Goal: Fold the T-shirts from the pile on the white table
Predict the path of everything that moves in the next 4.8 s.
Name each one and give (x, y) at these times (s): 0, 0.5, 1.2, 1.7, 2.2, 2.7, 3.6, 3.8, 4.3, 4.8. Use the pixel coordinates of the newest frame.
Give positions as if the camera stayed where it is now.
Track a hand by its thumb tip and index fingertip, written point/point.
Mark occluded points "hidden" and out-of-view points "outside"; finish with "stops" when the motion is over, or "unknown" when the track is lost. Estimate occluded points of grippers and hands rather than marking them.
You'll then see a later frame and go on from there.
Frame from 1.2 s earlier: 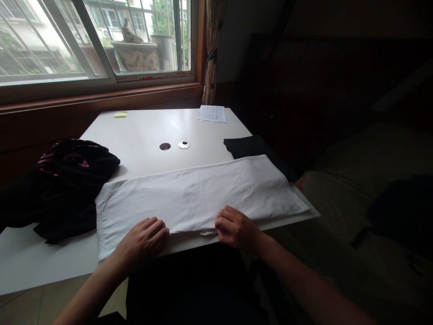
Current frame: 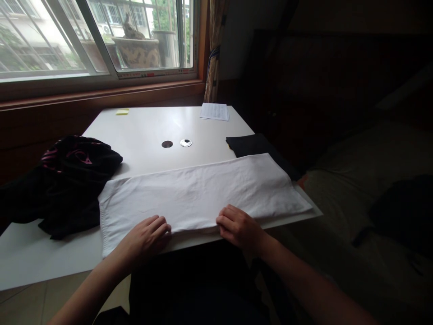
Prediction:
white T-shirt: (202, 199) (202, 199) (202, 201) (200, 202) (199, 200) (199, 201) (171, 206) (168, 199) (172, 208) (177, 190)
left hand: (168, 236)/(169, 236) (158, 235)/(160, 241) (142, 183)/(139, 173) (128, 181)/(127, 178) (147, 189)/(149, 177) (145, 190)/(143, 178) (138, 192)/(142, 181) (137, 193)/(141, 181) (137, 192)/(141, 180) (151, 176)/(153, 168)
right hand: (222, 225)/(219, 228) (221, 231)/(218, 233) (215, 191)/(209, 181) unknown

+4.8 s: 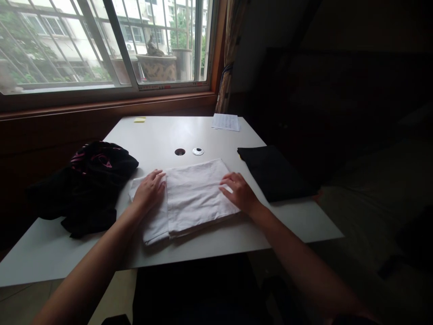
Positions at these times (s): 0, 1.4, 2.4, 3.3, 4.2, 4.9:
left hand: (166, 182)/(167, 175) (169, 245)/(174, 243) (171, 201)/(171, 200) (174, 171)/(171, 169) stops
right hand: (221, 188)/(220, 186) (246, 218)/(242, 218) (216, 231)/(213, 220) (186, 235)/(189, 235) (179, 238)/(184, 238) (176, 237)/(180, 239)

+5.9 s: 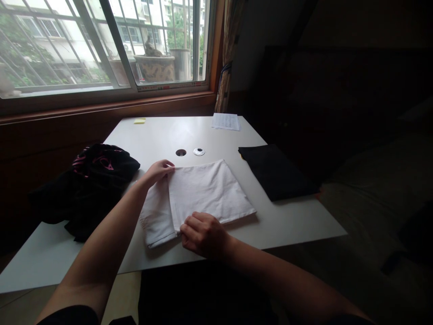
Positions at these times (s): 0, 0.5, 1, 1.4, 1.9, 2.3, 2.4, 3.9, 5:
white T-shirt: (195, 198) (188, 189) (179, 200) (176, 204) (182, 206) (183, 202) (183, 203) (182, 213) (184, 211)
left hand: (177, 169)/(175, 168) (163, 148)/(162, 145) (144, 172)/(144, 168) (145, 176)/(148, 171) (178, 190)/(180, 179) (163, 245)/(165, 237) (158, 248)/(160, 243) (177, 200)/(181, 188) (150, 183)/(144, 176)
right hand: (183, 234)/(186, 235) (170, 223)/(168, 220) (132, 252)/(141, 248) (181, 220)/(174, 216) (215, 230)/(203, 215) (213, 233)/(208, 225) (211, 233)/(207, 228) (210, 192)/(201, 185) (211, 166)/(213, 160)

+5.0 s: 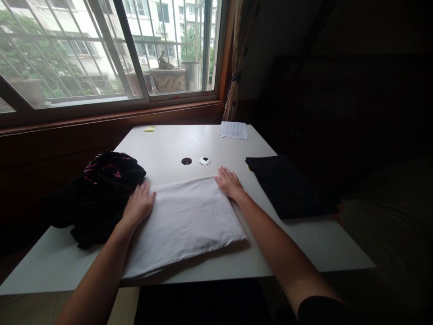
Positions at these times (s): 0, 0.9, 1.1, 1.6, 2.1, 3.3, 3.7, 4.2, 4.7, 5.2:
left hand: (154, 192)/(149, 184) (136, 194)/(140, 183) (136, 193)/(140, 183) (142, 192)/(144, 186) (143, 192)/(145, 188) stops
right hand: (216, 177)/(219, 169) (225, 178)/(220, 175) (224, 178)/(219, 176) (223, 179)/(218, 178) (222, 180)/(218, 178) (221, 181)/(218, 179) (221, 181)/(219, 180) (221, 182)/(219, 181) (220, 182)/(219, 181) (219, 183)/(221, 185)

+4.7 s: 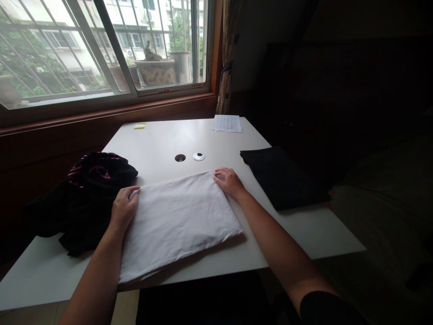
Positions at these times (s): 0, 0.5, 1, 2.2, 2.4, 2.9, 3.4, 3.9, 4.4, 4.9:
white T-shirt: (179, 221) (179, 221) (182, 219) (200, 217) (199, 218) (202, 209) (213, 216) (215, 216) (227, 215) (271, 191)
left hand: (138, 193)/(140, 189) (137, 193)/(140, 189) (139, 193)/(141, 189) (157, 212)/(157, 218) (160, 204)/(164, 202) (171, 215)/(176, 205) (190, 256)/(201, 246) (176, 180)/(174, 176) (194, 175)/(187, 177) (226, 150)/(218, 150)
right hand: (215, 178)/(214, 176) (214, 179)/(216, 181) (215, 182)/(218, 184) (231, 203)/(233, 190) (228, 201)/(230, 188) (227, 185)/(226, 174) (235, 201)/(238, 186) (248, 218)/(253, 219) (270, 216)/(267, 212) (315, 189)/(312, 183)

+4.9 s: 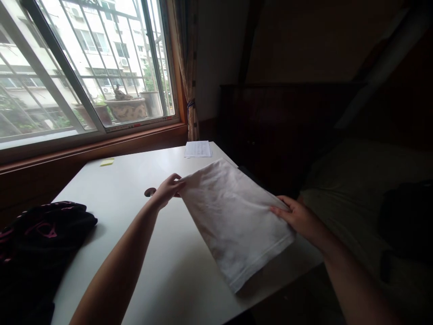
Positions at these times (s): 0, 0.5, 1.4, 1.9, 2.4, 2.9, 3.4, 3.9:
white T-shirt: (235, 217) (253, 197) (253, 199) (251, 199) (250, 199) (254, 197) stops
black T-shirt with pink print: (35, 257) (35, 257) (35, 257) (35, 257) (35, 257) (35, 257) (23, 267) (24, 271)
left hand: (189, 182)/(183, 182) (213, 167)/(206, 162) (218, 185)/(212, 176) (216, 182)/(211, 174) (230, 206)/(231, 194) (192, 236)/(199, 224) (47, 265)/(35, 257) (89, 250)/(94, 247)

